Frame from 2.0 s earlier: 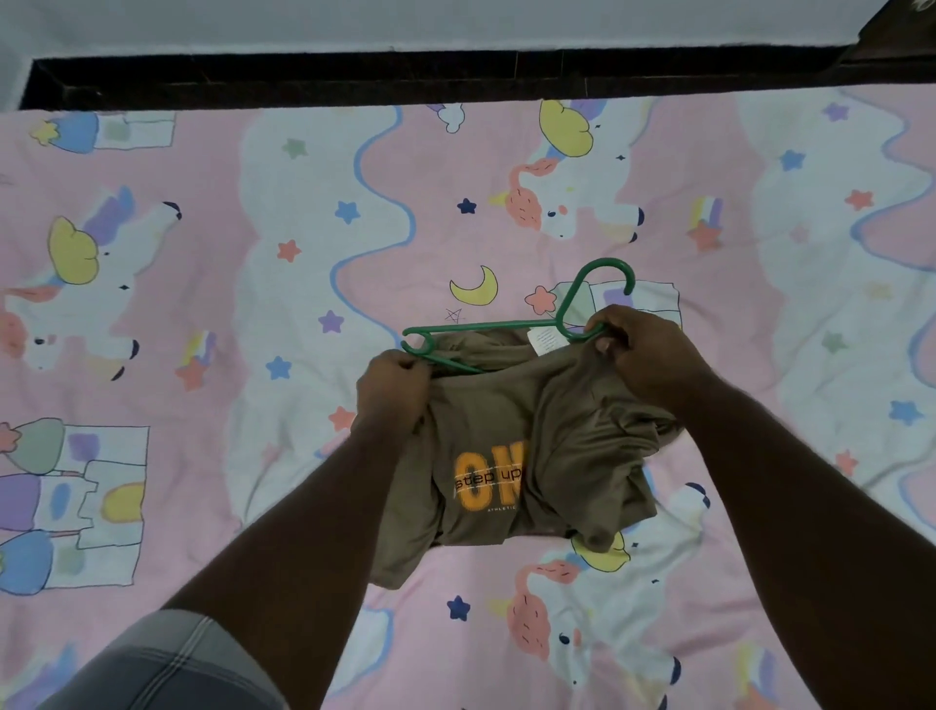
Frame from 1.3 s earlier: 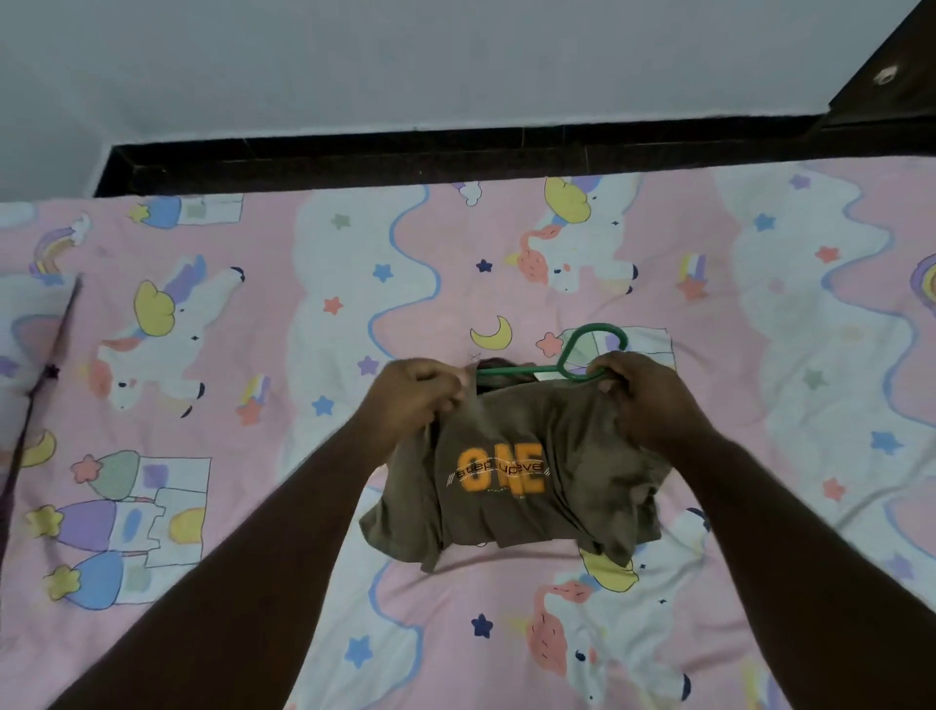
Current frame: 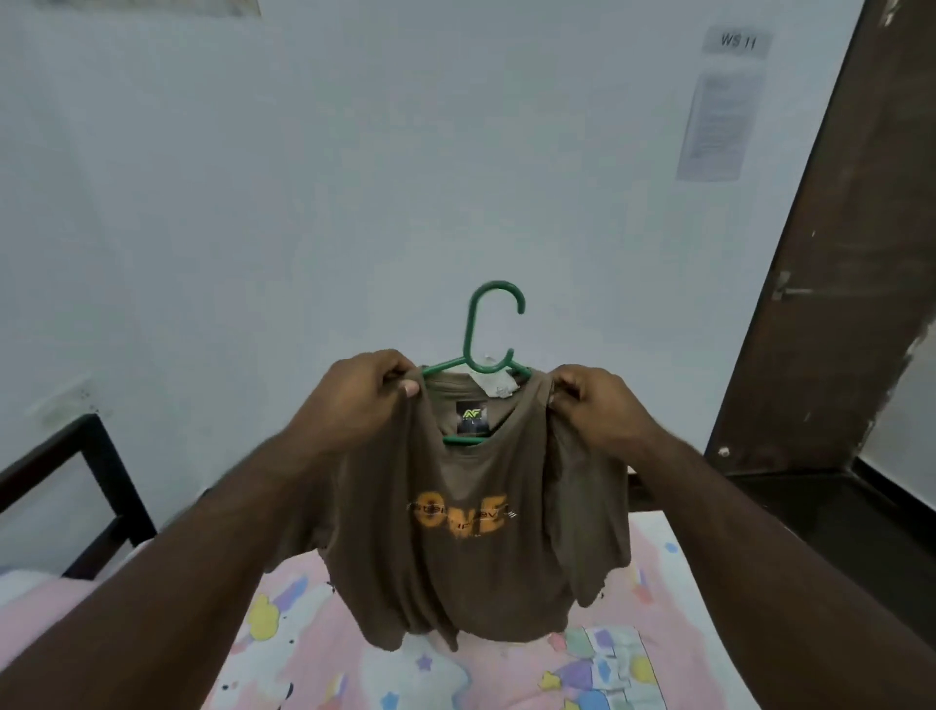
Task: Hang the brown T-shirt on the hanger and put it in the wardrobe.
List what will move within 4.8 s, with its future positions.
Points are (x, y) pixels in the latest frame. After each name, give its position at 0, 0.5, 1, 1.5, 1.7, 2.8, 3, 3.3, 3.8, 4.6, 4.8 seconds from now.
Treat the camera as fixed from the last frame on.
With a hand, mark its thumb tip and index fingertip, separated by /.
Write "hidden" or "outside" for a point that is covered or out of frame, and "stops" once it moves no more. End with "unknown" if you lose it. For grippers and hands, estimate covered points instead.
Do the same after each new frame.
brown T-shirt: (471, 520) (453, 531) (430, 527) (411, 544) (441, 546) outside outside outside hidden hidden hidden
green plastic hanger: (480, 366) (463, 353) (439, 337) (432, 341) (436, 339) (172, 357) (115, 426) outside hidden hidden hidden
left hand: (412, 380)/(419, 380) (383, 351)/(383, 361) (358, 310)/(366, 320) (354, 351)/(361, 358) (354, 360)/(354, 369) outside outside unknown
right hand: (552, 396)/(543, 401) (523, 373)/(516, 377) (500, 359)/(495, 367) (496, 362)/(492, 371) (500, 363)/(497, 350) (546, 410)/(524, 384) (399, 448)/(373, 435) (297, 511)/(288, 531) outside unknown

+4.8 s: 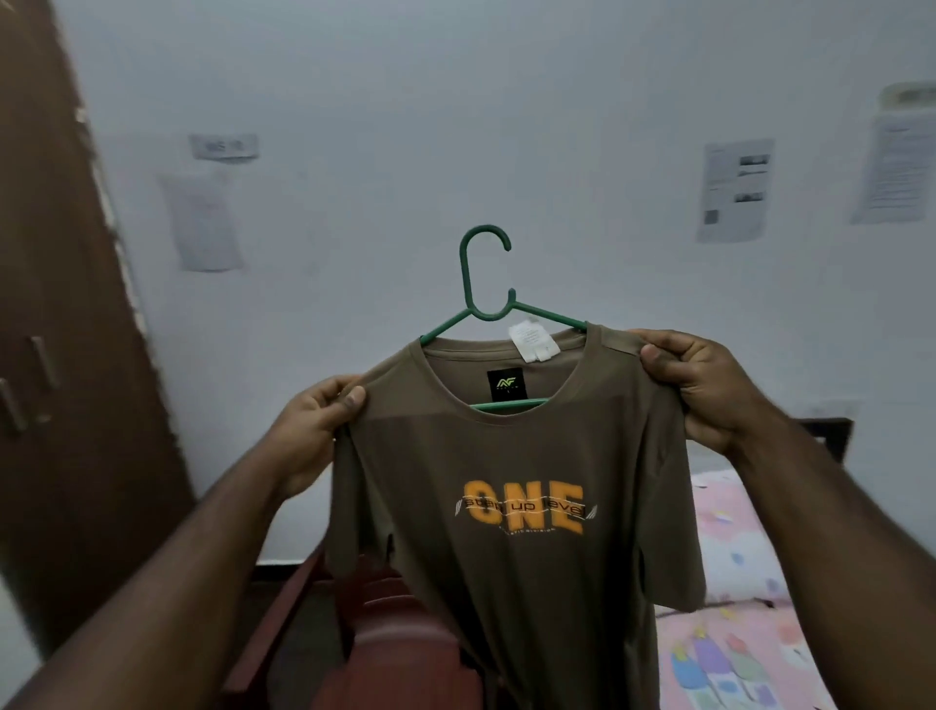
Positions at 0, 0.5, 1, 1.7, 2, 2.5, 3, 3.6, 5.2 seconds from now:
brown T-shirt: (522, 527) (252, 578) outside outside outside hidden hidden hidden hidden
green plastic hanger: (490, 315) (213, 324) outside outside outside outside hidden hidden hidden
left hand: (362, 390)/(379, 386) (6, 433)/(26, 420) outside unknown
right hand: (641, 353)/(623, 342) (406, 364)/(388, 353) (10, 386)/outside outside outside outside outside outside unknown

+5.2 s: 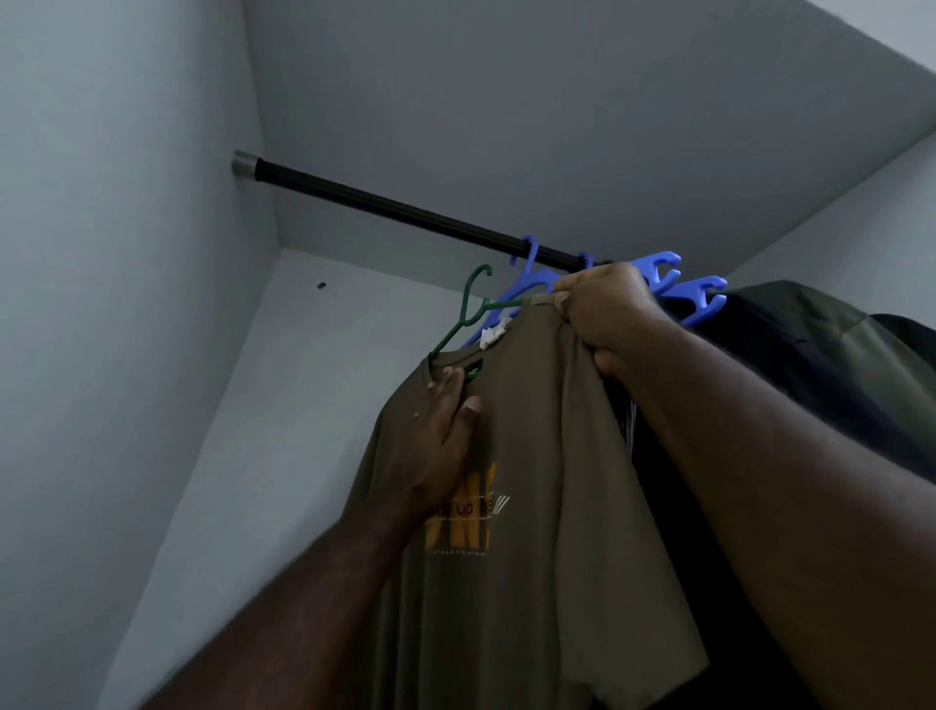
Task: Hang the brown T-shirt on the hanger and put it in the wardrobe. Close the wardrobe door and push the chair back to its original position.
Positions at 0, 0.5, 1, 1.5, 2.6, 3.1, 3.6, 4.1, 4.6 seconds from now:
brown T-shirt: (505, 527) (493, 480) (526, 469) (537, 514) (645, 639) stops
green plastic hanger: (472, 318) (468, 282) (485, 272) stops
left hand: (469, 397)/(458, 362) (486, 347)/(468, 326) (485, 345)/(475, 326) (510, 391)/(497, 362) (576, 491)/(505, 410) unknown
right hand: (555, 303)/(553, 286) (560, 277)/(554, 266) (594, 234)/(576, 234) (597, 259)/(596, 252) (721, 440)/(733, 322) outside unknown

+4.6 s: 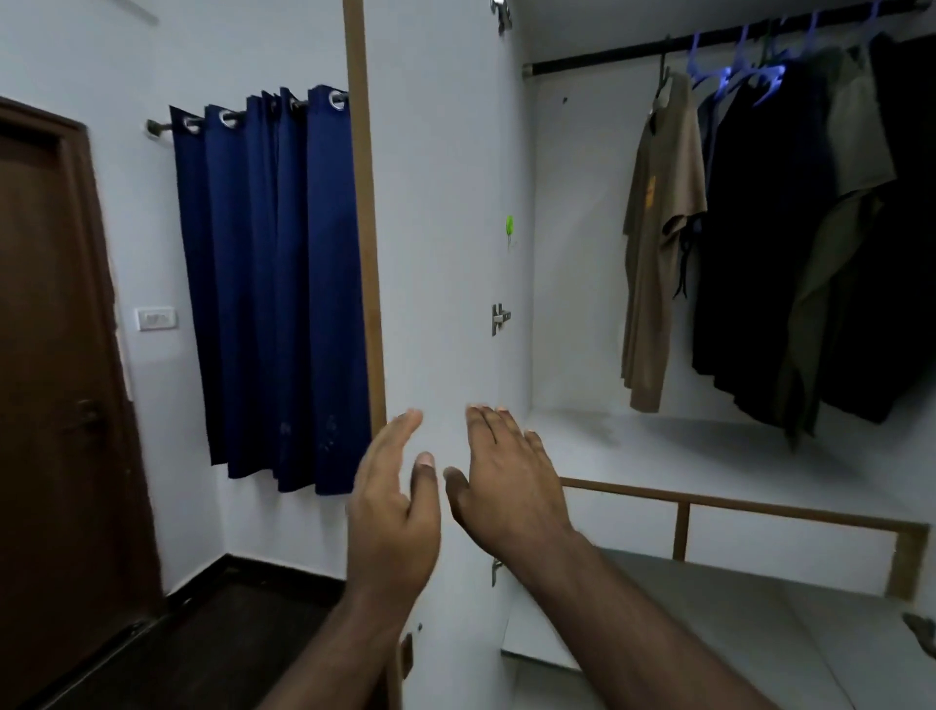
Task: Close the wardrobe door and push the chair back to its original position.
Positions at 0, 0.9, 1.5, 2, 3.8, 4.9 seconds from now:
wooden wardrobe door: (431, 366) (492, 397) (593, 383) (596, 391) (710, 456) (710, 456)
left hand: (422, 456)/(417, 410) (479, 478)/(493, 467) (638, 534)/(642, 545) (660, 490)/(668, 498) outside outside
right hand: (448, 457)/(470, 395) (493, 474)/(517, 443) (670, 478)/(667, 466) (679, 476)/(669, 466) outside outside

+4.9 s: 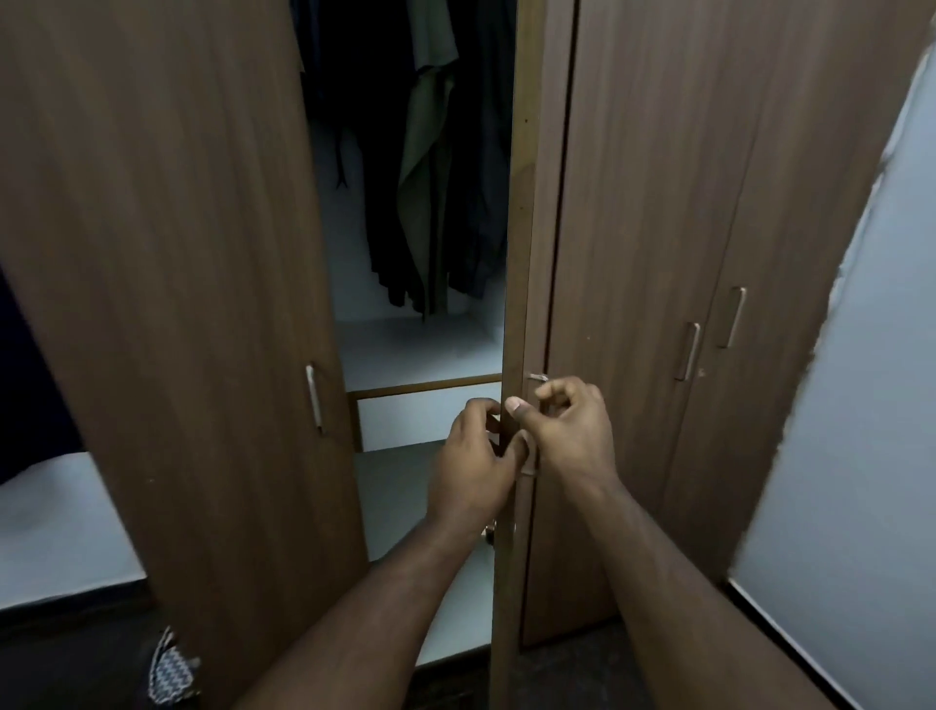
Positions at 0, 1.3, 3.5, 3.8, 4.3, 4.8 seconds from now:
wooden wardrobe door: (190, 322) (168, 286) (177, 301) (188, 317) stops
wooden wardrobe door: (526, 322) (467, 287) (464, 299) (471, 638) stops
left hand: (522, 430)/(502, 414) (310, 374)/(311, 376) (308, 372)/(304, 373) (346, 416)/(328, 377) (521, 505)/(517, 456) outside/(886, 683)
right hand: (512, 401)/(535, 398) (343, 348)/(370, 330) (344, 357)/(372, 315) (353, 409)/(388, 361) (520, 504)/(552, 462) outside

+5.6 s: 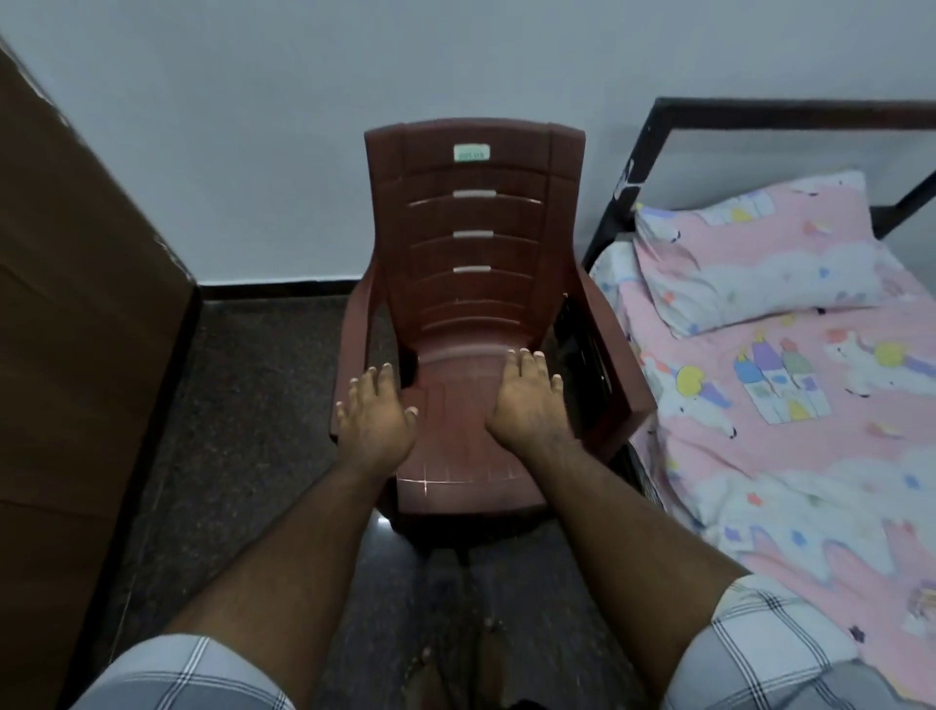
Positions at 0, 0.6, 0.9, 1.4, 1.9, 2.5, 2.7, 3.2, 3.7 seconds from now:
maroon plastic armchair: (468, 344) (468, 344) (481, 351) (481, 347) (476, 333) (465, 252) (463, 240) (458, 228) (459, 239)
left hand: (414, 410)/(382, 366) (396, 434)/(355, 412) (389, 434)/(352, 406) (368, 415)/(327, 388) (362, 385)/(328, 382) (363, 292)/(333, 287) (363, 271)/(337, 268) (364, 261)/(337, 255) (372, 271)/(333, 257)
right hand: (501, 406)/(517, 349) (580, 411)/(605, 372) (593, 406)/(623, 375) (612, 394)/(641, 380) (606, 361)/(634, 359) (586, 271)/(607, 271) (575, 257)/(595, 258) (566, 250)/(587, 249) (565, 264)/(592, 254)

